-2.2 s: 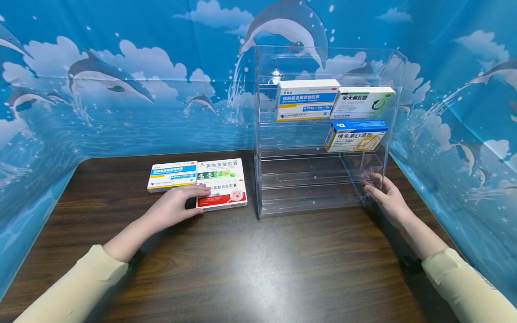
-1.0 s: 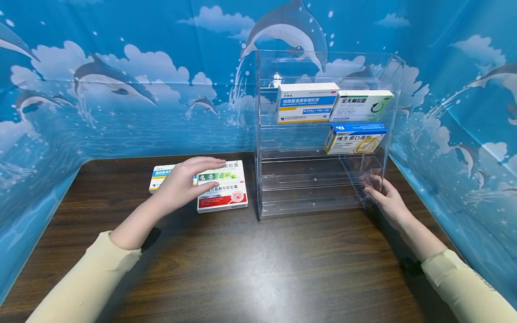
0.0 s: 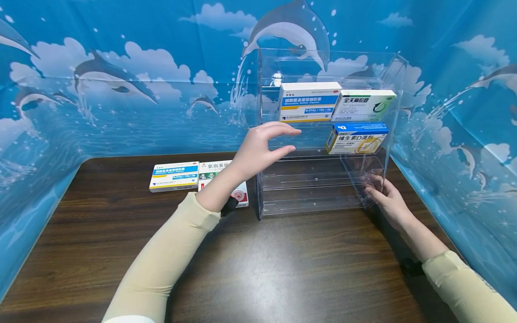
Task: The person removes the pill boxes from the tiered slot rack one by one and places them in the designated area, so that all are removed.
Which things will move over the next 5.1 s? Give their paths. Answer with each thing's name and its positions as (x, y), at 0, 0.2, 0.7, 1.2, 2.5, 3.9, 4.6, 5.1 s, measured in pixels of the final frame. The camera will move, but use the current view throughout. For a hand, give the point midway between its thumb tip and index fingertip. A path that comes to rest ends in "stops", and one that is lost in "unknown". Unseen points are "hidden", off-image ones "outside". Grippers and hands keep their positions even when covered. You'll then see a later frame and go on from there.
vitamin D3 box, white, yellow and blue: (357, 139) (357, 139) (357, 139) (357, 139) (360, 140) (360, 130) (342, 145) (300, 149)
left hand: (292, 139) (303, 138) (323, 135) (329, 130) (334, 131) (334, 120) (304, 131) (258, 134)

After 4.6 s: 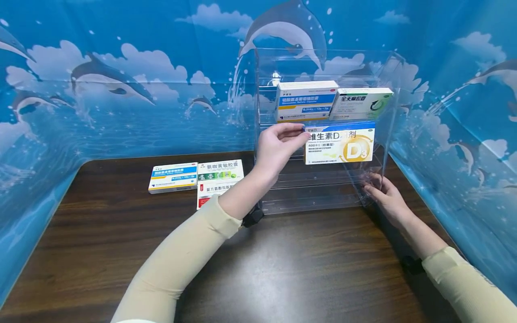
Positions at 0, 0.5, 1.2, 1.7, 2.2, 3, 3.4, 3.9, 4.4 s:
vitamin D3 box, white, yellow and blue: (340, 144) (299, 147) (206, 166) (183, 187) (163, 205) (173, 201) stops
left hand: (301, 130) (256, 134) (167, 159) unknown

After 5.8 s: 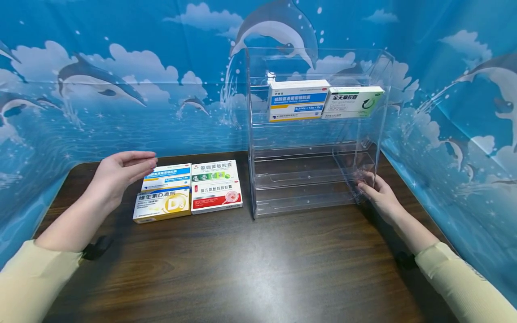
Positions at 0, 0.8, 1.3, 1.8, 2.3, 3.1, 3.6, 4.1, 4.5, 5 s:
white glucosamine box with blue and yellow stripes: (298, 100) (298, 100) (298, 100) (298, 100) (298, 100) (300, 102) (301, 103) (302, 103) (307, 99) (309, 96)
left hand: (152, 157) (211, 124) (240, 96) (257, 82) (269, 82) (277, 88) (279, 85) (281, 88) (284, 85) (283, 79)

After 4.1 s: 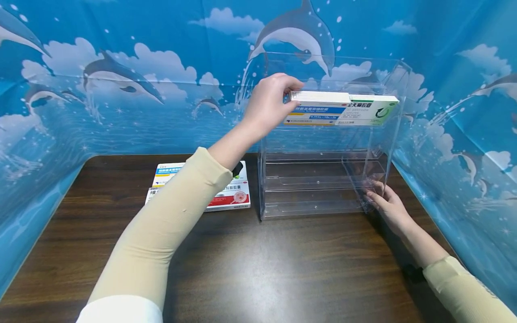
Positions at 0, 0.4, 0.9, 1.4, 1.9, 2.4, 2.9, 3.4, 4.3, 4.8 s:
white glucosamine box with blue and yellow stripes: (316, 109) (320, 105) (323, 102) (315, 122) (293, 140) (263, 173) (232, 201) (229, 224) (228, 235) (229, 234)
left hand: (297, 92) (300, 89) (301, 84) (283, 98) (257, 118) (227, 151) (202, 183) (203, 207) (201, 223) (199, 221)

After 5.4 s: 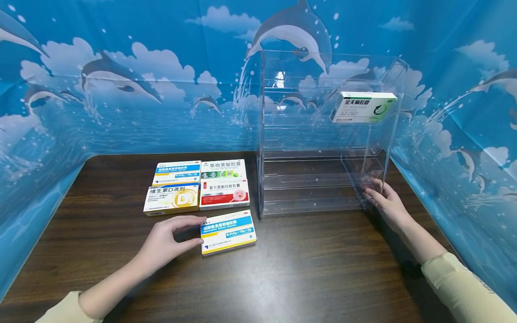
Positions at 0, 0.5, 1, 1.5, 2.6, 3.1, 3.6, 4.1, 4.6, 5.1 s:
white glucosamine box with blue and yellow stripes: (228, 232) (228, 232) (229, 231) (224, 223) (228, 219) stops
left hand: (200, 231) (206, 240) (206, 241) (201, 232) (202, 231) (221, 213) (258, 177) (292, 144) (311, 109) (331, 95)

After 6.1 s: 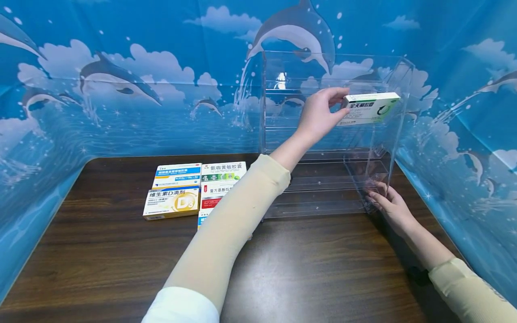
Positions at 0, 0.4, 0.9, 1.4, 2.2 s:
white and green gastrodia capsule box: (369, 109) (370, 110) (364, 109) (364, 101) (345, 125)
left hand: (345, 99) (344, 101) (340, 98) (333, 87) (308, 102)

